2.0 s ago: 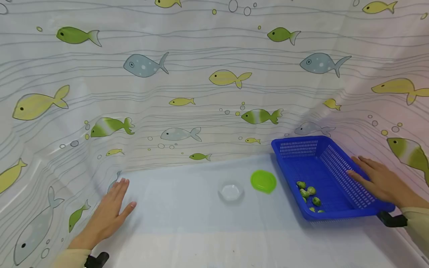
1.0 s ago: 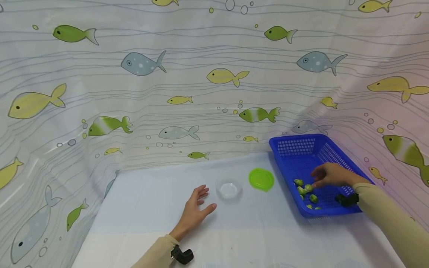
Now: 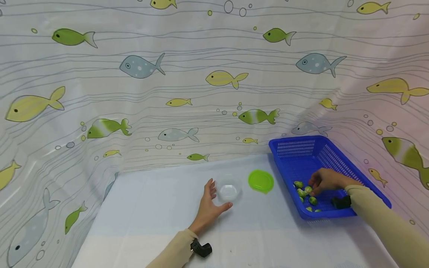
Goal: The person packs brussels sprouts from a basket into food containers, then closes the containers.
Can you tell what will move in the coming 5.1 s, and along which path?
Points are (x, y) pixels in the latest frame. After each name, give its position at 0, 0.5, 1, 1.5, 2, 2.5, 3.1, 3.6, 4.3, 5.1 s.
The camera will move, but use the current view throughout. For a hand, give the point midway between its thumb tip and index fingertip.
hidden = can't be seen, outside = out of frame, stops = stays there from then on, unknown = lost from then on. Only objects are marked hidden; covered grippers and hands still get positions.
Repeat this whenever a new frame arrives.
pale green brussels sprout: (308, 190) (308, 190) (307, 189) (307, 189) (307, 187) (307, 179) (304, 164) (296, 156) (270, 159) (245, 169)
right hand: (309, 192) (306, 193) (305, 192) (305, 191) (305, 189) (304, 181) (301, 165) (295, 156) (267, 158) (241, 171)

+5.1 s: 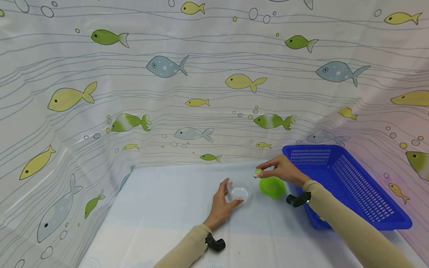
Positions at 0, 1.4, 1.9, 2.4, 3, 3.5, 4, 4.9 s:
pale green brussels sprout: (259, 172) (238, 185) (237, 184) (236, 184) (235, 186) stops
right hand: (255, 173) (234, 186) (232, 186) (231, 185) (229, 187) stops

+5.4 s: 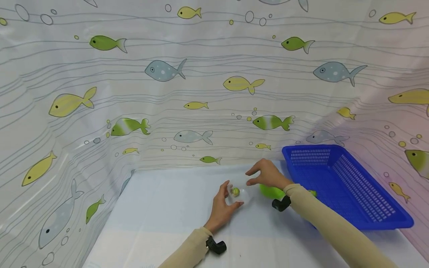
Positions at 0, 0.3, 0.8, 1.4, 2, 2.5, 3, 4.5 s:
right hand: (243, 180) (258, 174) (287, 170) (307, 184) (309, 192) (310, 194) (310, 195) (308, 187)

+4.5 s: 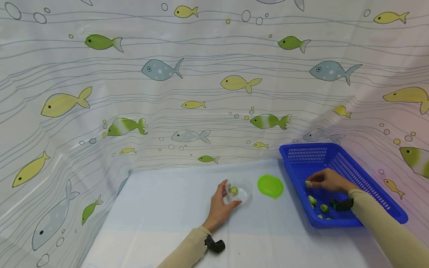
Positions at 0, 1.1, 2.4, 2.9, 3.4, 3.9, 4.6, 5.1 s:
green brussels sprout: (309, 184) (314, 177) (299, 169) (289, 168) (277, 169) (266, 171) (250, 180) (243, 183)
right hand: (305, 185) (309, 179) (294, 170) (284, 170) (273, 171) (261, 173) (246, 181) (239, 185)

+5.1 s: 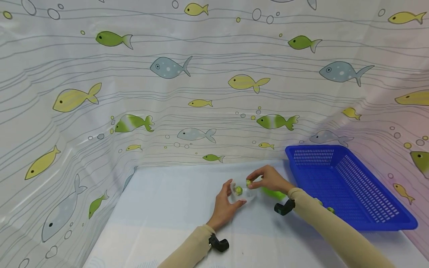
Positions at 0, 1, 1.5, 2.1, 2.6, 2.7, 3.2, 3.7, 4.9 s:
right hand: (244, 185) (240, 191) (240, 193) (239, 193) (242, 188) (244, 187) (267, 174) (291, 172) (307, 182)

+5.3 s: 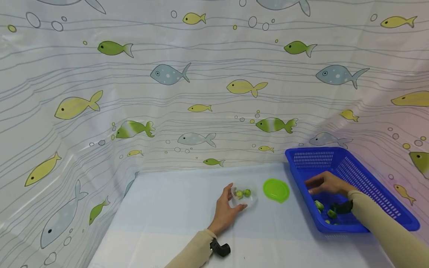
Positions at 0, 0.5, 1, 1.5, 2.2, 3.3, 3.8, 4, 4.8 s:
small light green brussels sprout: hidden hidden hidden hidden (308, 188) (306, 179) (305, 173) (303, 171) (286, 167)
right hand: (305, 190) (304, 193) (303, 194) (304, 193) (305, 190) (301, 181) (300, 175) (299, 173) (282, 168)

